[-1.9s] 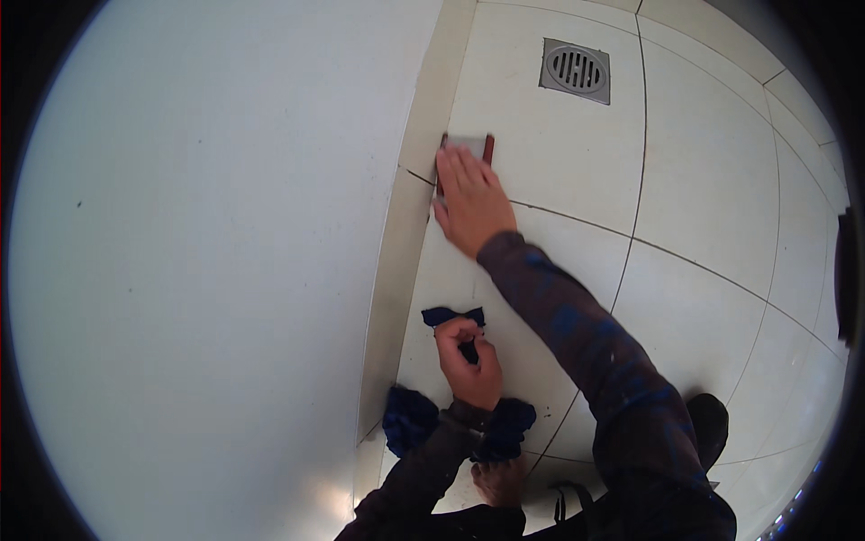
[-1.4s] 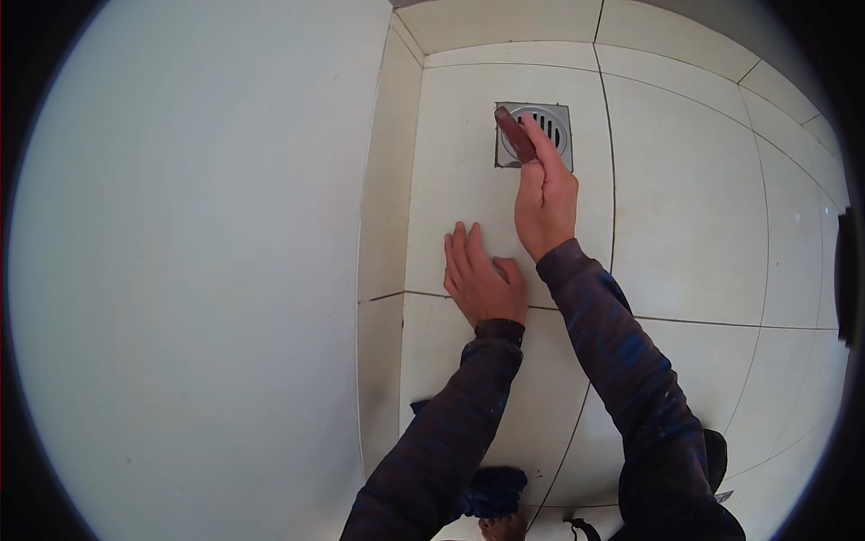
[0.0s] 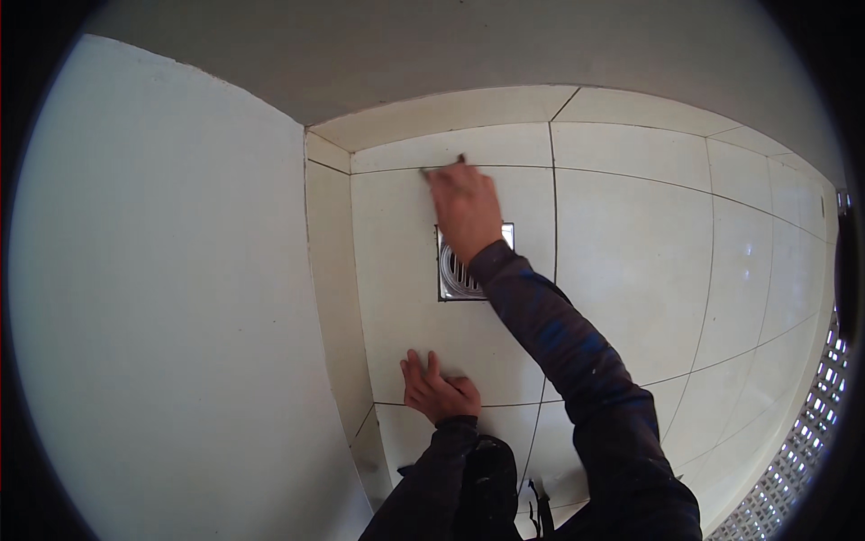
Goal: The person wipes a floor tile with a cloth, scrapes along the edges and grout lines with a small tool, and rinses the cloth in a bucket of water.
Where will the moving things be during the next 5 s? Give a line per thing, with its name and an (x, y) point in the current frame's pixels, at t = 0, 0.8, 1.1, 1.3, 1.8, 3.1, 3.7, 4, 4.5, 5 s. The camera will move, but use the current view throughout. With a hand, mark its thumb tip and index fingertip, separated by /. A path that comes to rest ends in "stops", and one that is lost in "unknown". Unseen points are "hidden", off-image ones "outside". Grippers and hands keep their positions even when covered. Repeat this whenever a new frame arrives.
small scraper with red-brown handle: (443, 169) (457, 138) (445, 138) (466, 134) (448, 140) (448, 112) (457, 112) (464, 109) (435, 114) (446, 114)
right hand: (440, 189)/(435, 175) (475, 130)/(501, 138) (456, 129)/(469, 138) (467, 127)/(480, 139) (461, 139)/(479, 143) (451, 105)/(455, 100) (449, 106)/(458, 99) (460, 105)/(467, 98) (424, 116)/(429, 108) (435, 111)/(442, 103)

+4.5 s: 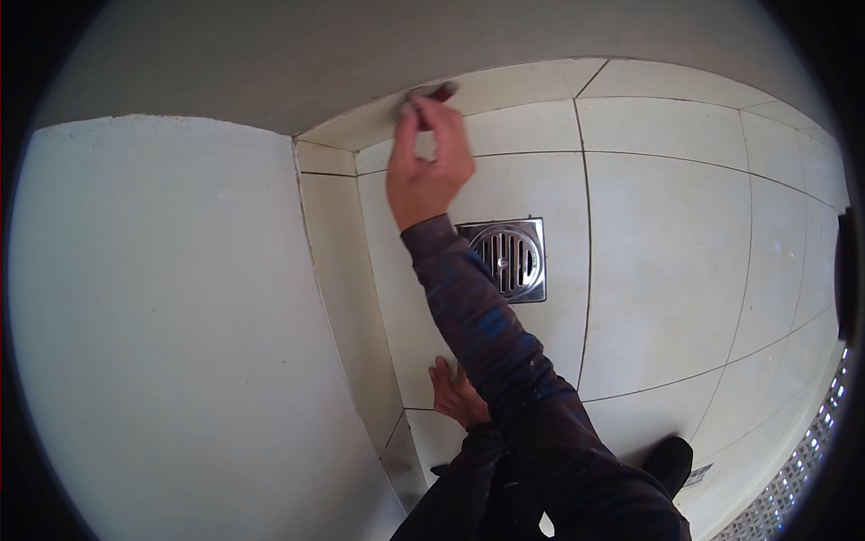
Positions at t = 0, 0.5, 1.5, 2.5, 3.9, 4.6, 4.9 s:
small scraper with red-brown handle: (426, 103) (438, 102) (477, 91) (482, 86) (492, 81) (535, 77) (517, 77)
right hand: (414, 107)/(418, 97) (425, 99)/(432, 89) (467, 86)/(476, 79) (477, 81)/(487, 74) (483, 80)/(493, 75) (518, 71)/(526, 66) (522, 76)/(530, 71)

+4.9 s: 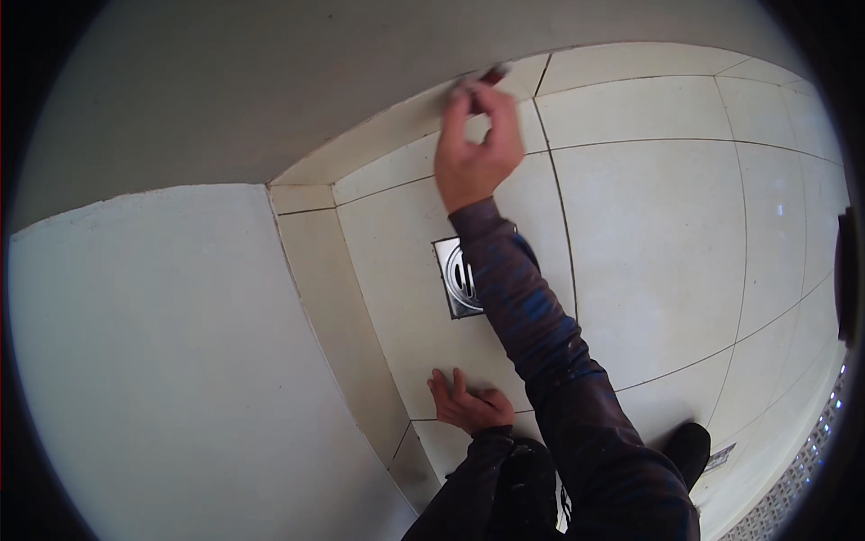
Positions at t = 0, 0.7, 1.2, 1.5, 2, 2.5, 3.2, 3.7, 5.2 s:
small scraper with red-brown handle: (474, 89) (551, 74) (579, 65) (548, 69) (537, 70) (491, 86) (450, 105) (423, 112) (396, 123)
right hand: (480, 88)/(487, 81) (538, 74)/(546, 67) (569, 64)/(580, 60) (541, 74)/(551, 67) (520, 73)/(527, 65) (481, 93)/(490, 87) (416, 116)/(420, 108) (406, 114)/(410, 103) (382, 133)/(386, 119)

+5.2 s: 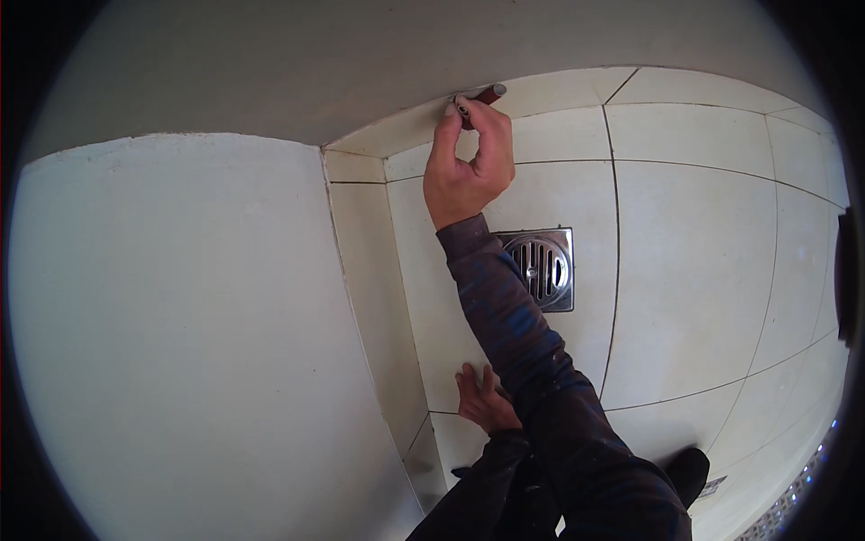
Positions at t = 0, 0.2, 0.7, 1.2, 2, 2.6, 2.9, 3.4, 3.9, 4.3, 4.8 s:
small scraper with red-brown handle: (469, 105) (483, 104) (470, 105) (454, 107) (456, 109) (418, 120) (398, 128) (380, 144) (392, 135) (426, 150) (404, 169)
left hand: (490, 379)/(485, 365) (487, 376)/(483, 363) (482, 375)/(479, 366) (481, 375)/(479, 367) (476, 384)/(463, 375) (483, 380)/(473, 367) (484, 378)/(473, 366) (486, 382)/(475, 369) (488, 382)/(476, 369) (500, 378)/(484, 364) (509, 385)/(487, 364)
right hand: (451, 113)/(460, 99) (461, 107)/(471, 96) (444, 108)/(456, 99) (426, 112)/(432, 102) (432, 115)/(443, 102) (403, 130)/(407, 116) (392, 136)/(399, 123) (374, 154)/(374, 141) (363, 154)/(361, 140) (410, 167)/(416, 152) (407, 187)/(401, 163)

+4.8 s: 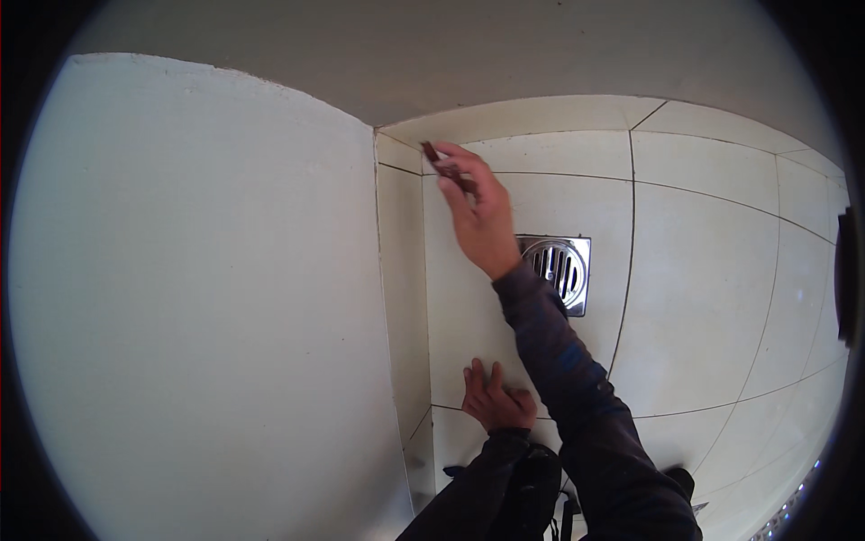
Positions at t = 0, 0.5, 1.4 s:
small scraper with red-brown handle: (443, 165) (408, 208) (407, 361)
right hand: (444, 182)/(441, 159) (413, 226)/(407, 202) (404, 360)/(400, 342)

